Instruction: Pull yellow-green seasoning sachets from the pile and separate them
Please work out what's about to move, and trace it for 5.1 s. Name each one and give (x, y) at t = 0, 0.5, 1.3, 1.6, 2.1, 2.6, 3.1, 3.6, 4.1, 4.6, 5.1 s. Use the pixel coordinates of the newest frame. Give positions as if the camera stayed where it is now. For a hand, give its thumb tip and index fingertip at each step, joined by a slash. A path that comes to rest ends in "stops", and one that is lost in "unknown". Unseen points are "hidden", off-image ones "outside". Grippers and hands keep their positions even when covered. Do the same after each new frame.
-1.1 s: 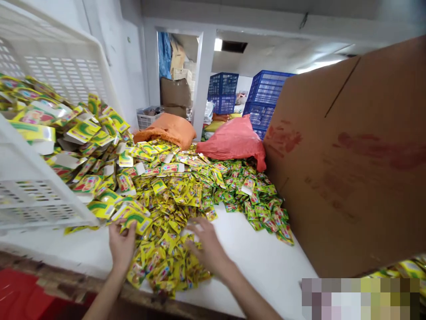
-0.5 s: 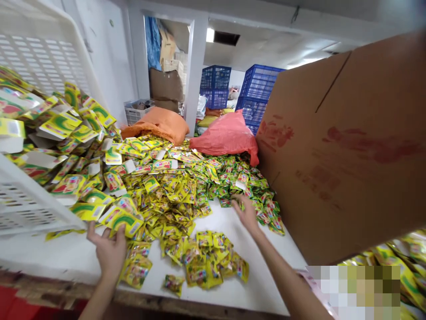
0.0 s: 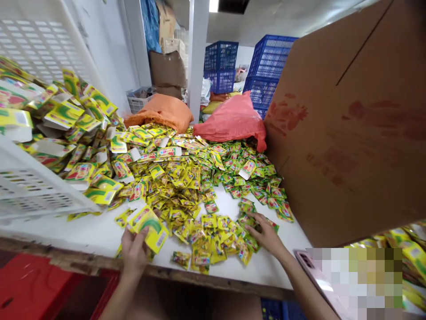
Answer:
small yellow-green carton: (149, 228) (171, 247) (180, 260) (181, 260) (185, 253) (194, 252) (200, 252) (201, 250) (200, 249) (199, 248) (193, 256)
handful of yellow-green sachets: hidden hidden (250, 249) (251, 248) (244, 250) (243, 263) (242, 240) (204, 235) (203, 235) hidden hidden
bunch of green sachets: (249, 218) (249, 222) (246, 230) stops
left hand: (149, 224)/(146, 217) (165, 231)/(176, 229) (184, 242)/(186, 235) (184, 242)/(187, 233) (190, 245)/(192, 233) (203, 249)/(201, 237) (211, 256)/(209, 244) (213, 260)/(211, 244) (212, 258)/(211, 244) (205, 253)/(201, 232) (191, 244)/(192, 238)
right hand: (248, 226)/(246, 215) (245, 225)/(249, 222) (252, 248)/(255, 239) (258, 243)/(254, 247) (242, 244)/(246, 240) (245, 262)/(245, 258) (239, 245)/(239, 236) (212, 247)/(205, 243) (206, 238)/(202, 231) (201, 252)/(197, 247) (202, 245)/(200, 236)

